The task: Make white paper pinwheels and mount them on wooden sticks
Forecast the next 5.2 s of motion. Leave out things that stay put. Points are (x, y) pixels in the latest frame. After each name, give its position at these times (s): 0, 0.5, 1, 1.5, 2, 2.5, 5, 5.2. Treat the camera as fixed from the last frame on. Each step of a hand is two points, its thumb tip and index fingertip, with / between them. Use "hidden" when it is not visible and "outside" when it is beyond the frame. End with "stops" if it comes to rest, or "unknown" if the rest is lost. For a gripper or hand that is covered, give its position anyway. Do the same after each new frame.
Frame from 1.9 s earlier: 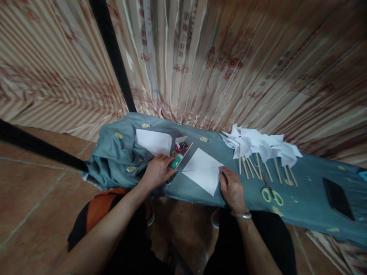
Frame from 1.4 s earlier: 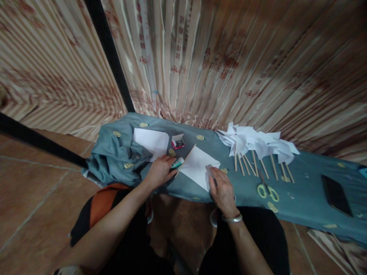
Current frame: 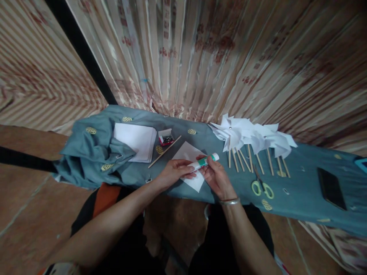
green and white glue stick: (204, 161) (211, 158) (206, 158) (212, 159) (210, 152) (200, 153) hidden (202, 157)
white glue stick cap: (193, 167) (167, 154) (163, 159) stops
left hand: (198, 169)/(195, 167) (168, 158)/(172, 151) (166, 161)/(172, 149) (188, 171)/(192, 166) (192, 185)/(196, 171) stops
right hand: (208, 156)/(203, 157) (216, 151)/(211, 154) (210, 152)/(208, 154) (219, 150)/(210, 153) (212, 146)/(208, 150) (195, 152)/(197, 156) unknown

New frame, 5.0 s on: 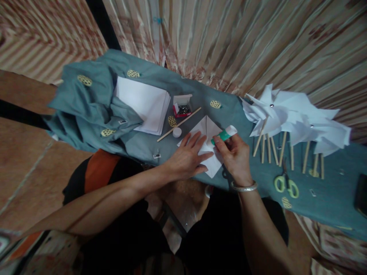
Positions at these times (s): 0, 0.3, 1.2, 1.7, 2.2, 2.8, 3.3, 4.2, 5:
green and white glue stick: hidden (224, 137) (233, 138) (225, 138) (218, 136) (216, 139) (221, 144) (221, 136) (220, 143)

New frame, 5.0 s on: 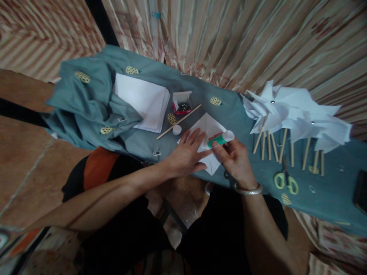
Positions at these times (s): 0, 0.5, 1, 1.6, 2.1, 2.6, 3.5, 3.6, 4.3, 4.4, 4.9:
green and white glue stick: (220, 140) (222, 139) (225, 136) (220, 134) (217, 138) (223, 138) (244, 133) (240, 133) (225, 141) stops
white glue stick cap: (177, 130) (177, 130) (177, 130) (177, 130) (177, 130) (177, 130) (177, 130) (179, 131) (203, 140) stops
left hand: (204, 166)/(212, 151) (204, 167)/(212, 153) (203, 167)/(212, 153) (203, 167)/(213, 153) (204, 168)/(212, 153) (204, 167)/(213, 153) (181, 135)/(185, 122) (176, 133)/(182, 126) (205, 149)/(203, 136) stops
right hand: (212, 144)/(213, 142) (215, 143)/(215, 140) (217, 139)/(217, 136) (212, 137)/(212, 135) (211, 141)/(211, 138) (216, 142)/(216, 139) (245, 131)/(242, 133) (242, 131)/(241, 134) (235, 139)/(227, 139) (235, 138)/(227, 139) (229, 139)/(225, 139)

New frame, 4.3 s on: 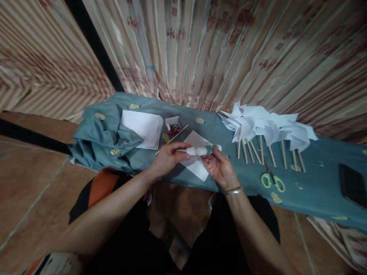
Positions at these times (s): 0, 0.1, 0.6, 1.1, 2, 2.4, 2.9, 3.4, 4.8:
green and white glue stick: (208, 150) (207, 150) (207, 150) (207, 151) (203, 149) (202, 150) (203, 153) (201, 152) (169, 146)
white glue stick cap: (190, 151) (191, 152) (192, 152) (192, 151) (191, 149) (190, 149) (192, 148) (196, 144) (175, 143)
left hand: (192, 158)/(191, 148) (193, 158)/(191, 149) (193, 158)/(191, 149) (193, 158)/(191, 148) (192, 153)/(190, 146) (193, 153)/(192, 146) (196, 153)/(196, 144) (198, 152)/(196, 137) (170, 150)/(171, 142)
right hand: (213, 147)/(210, 149) (213, 147)/(210, 148) (209, 148)/(209, 149) (207, 149)/(208, 149) (212, 147)/(209, 145) (211, 150)/(209, 148) (209, 156)/(208, 151) (202, 160)/(202, 155) (196, 158)/(196, 154)

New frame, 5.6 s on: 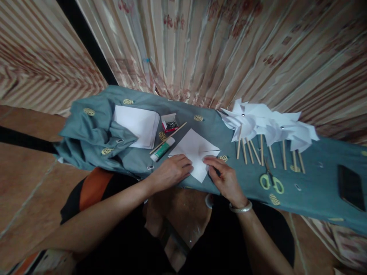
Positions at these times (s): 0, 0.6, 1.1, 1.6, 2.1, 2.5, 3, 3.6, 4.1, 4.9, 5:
white paper square with diagonal cuts: (194, 154) (194, 152) (194, 151) (194, 152) (194, 152) (194, 151) (194, 152) (194, 152) (198, 154) (205, 157) (205, 157)
left hand: (190, 173)/(192, 172) (191, 168)/(192, 169) (190, 167)/(195, 167) (189, 165)/(194, 165) (189, 165)/(194, 166) (189, 165)/(194, 166) (190, 166)/(192, 167) (191, 167)/(191, 167) (190, 166)/(191, 166) (202, 179)/(202, 174) (201, 178)/(201, 174)
right hand: (209, 167)/(202, 163) (201, 166)/(200, 167) (199, 162)/(197, 163) (199, 161)/(197, 163) (200, 161)/(197, 160) (200, 163)/(192, 154) (197, 165)/(191, 155) (208, 160)/(201, 144) (217, 148)/(215, 144) (222, 165)/(222, 161) (222, 164)/(222, 161)

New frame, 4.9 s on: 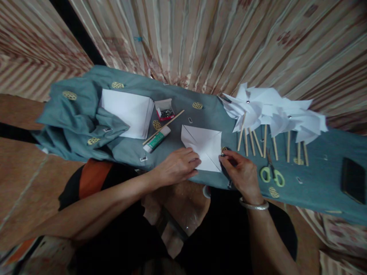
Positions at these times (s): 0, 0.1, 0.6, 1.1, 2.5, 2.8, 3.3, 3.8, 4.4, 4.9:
left hand: (199, 171)/(199, 166) (198, 170)/(197, 167) (195, 166)/(194, 167) (199, 174)/(202, 167) (198, 172)/(200, 173) stops
right hand: (221, 157)/(221, 153) (221, 156)/(221, 153) (218, 163)/(213, 153) (211, 160)/(209, 159) (203, 153)/(204, 154) (202, 153)/(204, 154) (202, 152)/(204, 153) (202, 153)/(204, 153) (202, 154)/(200, 153) (205, 162)/(197, 152)

